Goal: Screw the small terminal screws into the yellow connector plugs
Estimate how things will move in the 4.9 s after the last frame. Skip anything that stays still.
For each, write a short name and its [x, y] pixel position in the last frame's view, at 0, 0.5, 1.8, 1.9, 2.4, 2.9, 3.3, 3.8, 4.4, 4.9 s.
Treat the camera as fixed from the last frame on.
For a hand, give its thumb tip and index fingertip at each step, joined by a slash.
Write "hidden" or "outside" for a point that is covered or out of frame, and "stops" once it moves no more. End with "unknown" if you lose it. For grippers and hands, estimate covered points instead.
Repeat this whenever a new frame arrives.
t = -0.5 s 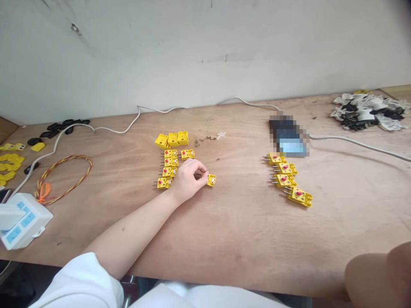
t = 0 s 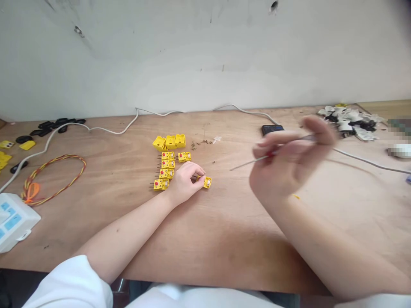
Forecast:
thin screwdriver: hidden [225, 170] [226, 172] [226, 172] [227, 167] [225, 162] [226, 162] [224, 163] [224, 166] [225, 162]
left hand: [204, 177]/[204, 178] [207, 180]/[205, 181] [206, 180]/[203, 182] [206, 180]/[204, 182] [207, 180]/[208, 179] [204, 175]/[208, 172] [203, 176]/[206, 168] [203, 179]/[208, 172] [208, 179]/[208, 173] [206, 178]/[207, 178]

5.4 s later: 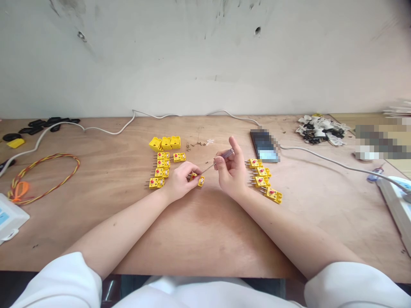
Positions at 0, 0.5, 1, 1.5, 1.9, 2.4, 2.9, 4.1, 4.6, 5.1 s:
thin screwdriver: [216, 162] [214, 163] [208, 167] [209, 168] [208, 166] [203, 169] [197, 170] [212, 168] [205, 167] [204, 169]
left hand: [200, 177]/[201, 174] [201, 179]/[203, 174] [198, 179]/[205, 176] [199, 182]/[207, 177] [200, 186]/[206, 177] [198, 186]/[205, 178] [198, 186]/[205, 179] [205, 186]/[206, 174] [202, 185]/[207, 173] [200, 186]/[206, 173]
right hand: [219, 160]/[231, 138] [214, 165]/[223, 141] [207, 170]/[211, 145] [206, 171]/[207, 151] [213, 169]/[209, 154] [207, 170]/[204, 159] [200, 167]/[198, 160] [218, 167]/[213, 162] [209, 169]/[213, 151] [210, 167]/[205, 156]

